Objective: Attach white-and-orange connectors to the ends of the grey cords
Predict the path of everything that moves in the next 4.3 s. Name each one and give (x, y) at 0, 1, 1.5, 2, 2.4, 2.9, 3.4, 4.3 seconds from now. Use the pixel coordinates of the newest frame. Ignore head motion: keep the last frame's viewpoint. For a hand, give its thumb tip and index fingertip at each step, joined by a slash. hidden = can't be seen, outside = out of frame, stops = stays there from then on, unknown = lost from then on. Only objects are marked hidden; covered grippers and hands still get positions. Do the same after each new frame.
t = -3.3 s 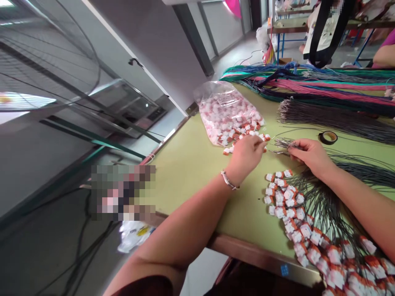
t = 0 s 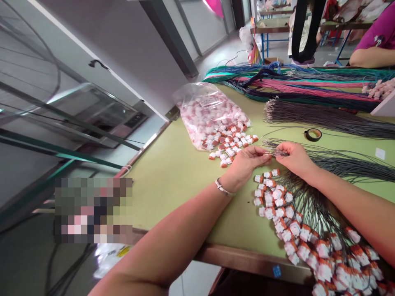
white-and-orange connector: (270, 155) (271, 155) (265, 167) stops
white-and-orange connector: hidden hidden hidden (256, 147) (261, 149) (263, 152) (266, 155) (269, 156)
left hand: (272, 158)/(267, 155) (278, 159)/(274, 156) (257, 141)/(261, 137) (258, 146)/(259, 147) (268, 155)/(266, 147) (270, 157)/(267, 150) (273, 160)/(270, 153) (278, 162)/(275, 155)
right hand: (277, 158)/(277, 157) (275, 159)/(276, 157) (275, 148)/(274, 147) (274, 150)/(276, 153) (275, 152)/(277, 154) (277, 157)/(276, 156) (276, 158)/(276, 158) (275, 161)/(276, 160)

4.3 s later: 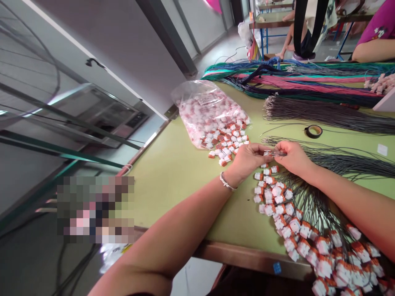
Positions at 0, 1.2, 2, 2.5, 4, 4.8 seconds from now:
left hand: (277, 159)/(275, 152) (273, 156)/(268, 153) (271, 152)/(266, 152) (271, 152)/(267, 149) (272, 150)/(268, 151) (277, 156)/(271, 153)

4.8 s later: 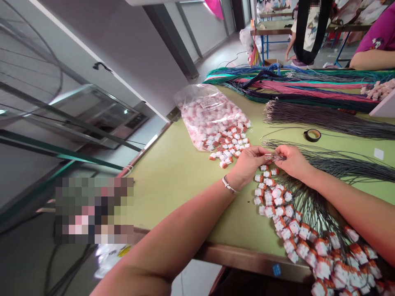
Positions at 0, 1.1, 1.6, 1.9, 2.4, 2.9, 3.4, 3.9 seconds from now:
bunch of grey cords: (280, 156) (280, 156) (280, 156) (279, 156) (280, 156) (279, 157) (279, 158) (280, 147)
left hand: (277, 159)/(272, 156) (275, 155)/(271, 155) (274, 154)/(270, 155) (277, 157)/(273, 155) (274, 154)/(269, 154) (276, 157)/(270, 155) (277, 158)/(270, 156) (275, 165)/(275, 165)
right hand: (275, 162)/(275, 161) (275, 161)/(276, 159) (275, 160)/(276, 159) (274, 161)/(275, 160) (276, 160)/(276, 160) (274, 162)/(275, 161) (274, 163)/(275, 162) (276, 148)/(278, 154)

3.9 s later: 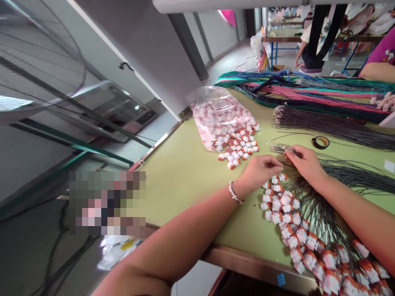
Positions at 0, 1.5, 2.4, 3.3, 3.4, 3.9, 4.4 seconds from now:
bunch of grey cords: (289, 152) (290, 159) (291, 159) (290, 162) (288, 162) (290, 162) (291, 158)
white-and-orange connector: (278, 166) (273, 174) stops
left hand: (283, 169)/(283, 170) (273, 156)/(274, 157) (282, 163)/(277, 161) (285, 162)/(280, 163) (285, 161)/(280, 163) (282, 157)/(276, 161) (279, 156)/(274, 160)
right hand: (285, 152)/(287, 159) (280, 161)/(282, 166) (283, 162)/(284, 165) (285, 165)/(284, 165) (284, 166)/(285, 165) (284, 166)/(282, 165) (285, 161)/(283, 161)

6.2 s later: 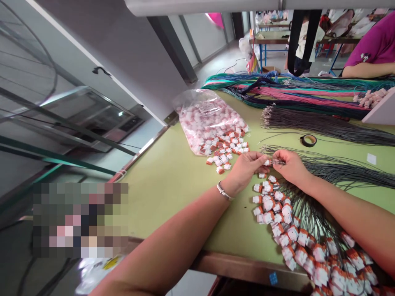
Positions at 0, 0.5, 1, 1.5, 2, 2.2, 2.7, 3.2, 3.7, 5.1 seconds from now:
bunch of grey cords: (280, 161) (281, 160) (280, 159) (275, 159) (273, 165) (275, 160) (271, 166) (278, 156) (278, 157) (277, 160)
white-and-orange connector: (268, 162) (268, 162) (269, 161) (286, 188) hidden hidden hidden hidden hidden hidden
white-and-orange connector: hidden hidden hidden hidden hidden hidden (238, 158) (261, 158) (262, 161) (263, 161)
left hand: (272, 156)/(270, 162) (271, 161)/(269, 159) (274, 162)/(272, 160) (290, 200)/(292, 187) (261, 178)/(259, 182) (231, 154)/(228, 161) (237, 162)/(241, 162) (260, 161)/(263, 156) (260, 163)/(264, 157) (263, 160)/(262, 162)

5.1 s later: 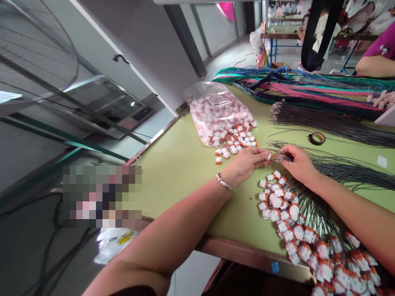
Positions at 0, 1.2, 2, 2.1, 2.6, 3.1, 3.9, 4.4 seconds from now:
white-and-orange connector: hidden hidden (258, 147) (260, 146) (270, 155) (274, 156) stops
left hand: (270, 154)/(268, 156) (280, 161)/(277, 163) (259, 147)/(261, 149) (261, 147)/(263, 148) (271, 155)/(268, 151) (275, 157)/(271, 154) stops

